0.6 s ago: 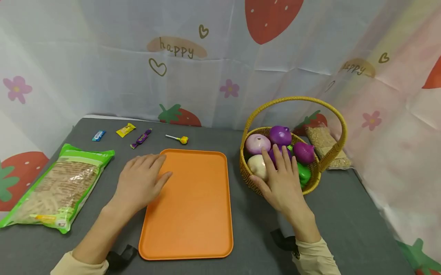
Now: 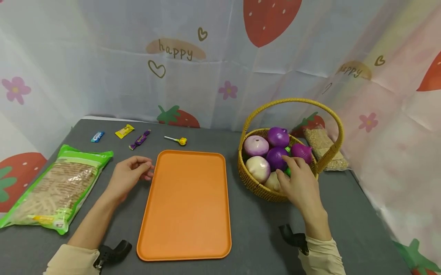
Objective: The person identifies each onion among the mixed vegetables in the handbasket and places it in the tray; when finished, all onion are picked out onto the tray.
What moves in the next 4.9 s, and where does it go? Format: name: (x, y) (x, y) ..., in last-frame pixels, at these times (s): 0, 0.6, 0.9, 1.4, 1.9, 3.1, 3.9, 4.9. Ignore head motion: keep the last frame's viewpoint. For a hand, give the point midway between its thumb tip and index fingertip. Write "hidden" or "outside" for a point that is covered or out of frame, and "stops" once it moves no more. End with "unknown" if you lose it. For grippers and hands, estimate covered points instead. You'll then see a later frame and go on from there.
large white onion: (273, 182) (276, 181) (277, 181) (284, 168) (264, 169) (164, 224) (155, 232) (153, 234)
left hand: (155, 161) (157, 172) stops
right hand: (274, 162) (269, 174) (271, 172) (280, 157) (256, 165) (166, 216) (157, 226) (151, 231)

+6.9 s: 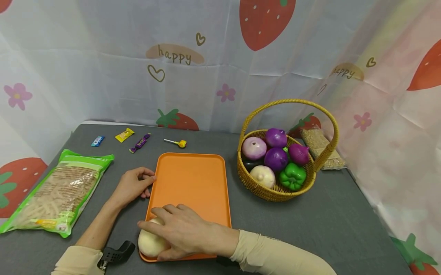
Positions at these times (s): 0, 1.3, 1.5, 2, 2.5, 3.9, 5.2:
white onion: (263, 177) (261, 176) (260, 176) (263, 169) (238, 167) (165, 203) (165, 202)
right hand: (151, 235) (263, 167) (258, 169) (259, 163) (234, 166) (168, 198) (186, 182)

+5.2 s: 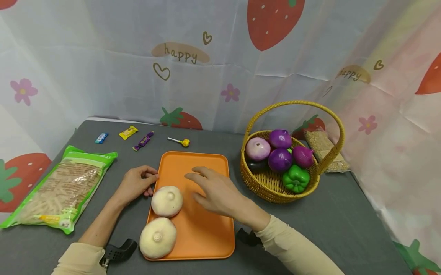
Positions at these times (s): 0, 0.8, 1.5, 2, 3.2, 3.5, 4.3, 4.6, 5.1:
dark purple onion: (280, 160) (277, 160) (276, 162) (264, 153) (176, 172) (172, 174) stops
right hand: (190, 182) (272, 156) (268, 159) (256, 152) (177, 170) (176, 171) (176, 170) (176, 170) (184, 169)

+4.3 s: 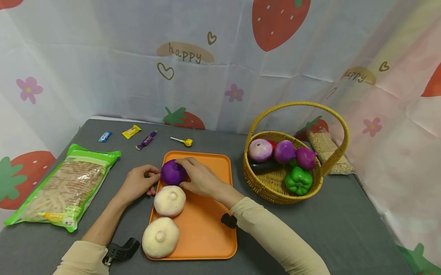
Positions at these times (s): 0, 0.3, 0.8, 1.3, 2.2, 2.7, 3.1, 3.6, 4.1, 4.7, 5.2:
magenta onion: (306, 158) (306, 158) (306, 158) (306, 158) (302, 156) (302, 154) (291, 156) (217, 212) (206, 225) (204, 232) (194, 238)
right hand: (178, 170) (178, 170) (186, 169) (233, 156) (292, 153) (292, 150) (279, 154) (215, 208) (206, 225) (201, 230) (192, 236)

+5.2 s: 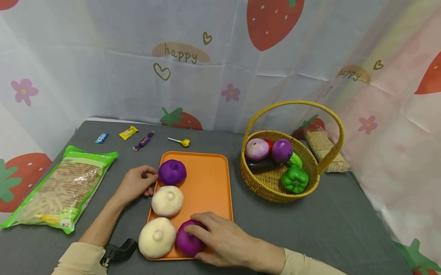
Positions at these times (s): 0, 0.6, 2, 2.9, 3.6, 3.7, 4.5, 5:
violet onion: (282, 150) (282, 150) (281, 150) (281, 154) (266, 154) (258, 158) (202, 197) (198, 202)
right hand: (190, 236) (188, 237) (273, 139) (273, 150) (257, 154) (251, 158) (200, 196) (197, 200)

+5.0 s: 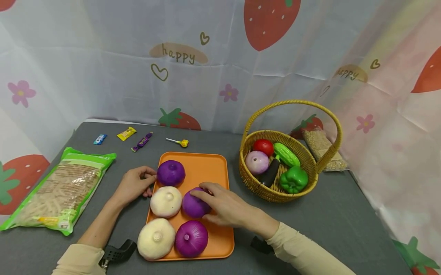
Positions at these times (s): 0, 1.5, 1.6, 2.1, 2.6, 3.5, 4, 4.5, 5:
pale lilac onion: (257, 162) (257, 162) (257, 162) (257, 162) (255, 161) (255, 162) (259, 154) (248, 155) (222, 167)
right hand: (196, 200) (199, 199) (200, 199) (211, 184) (248, 150) (248, 160) (252, 151) (241, 154) (214, 164)

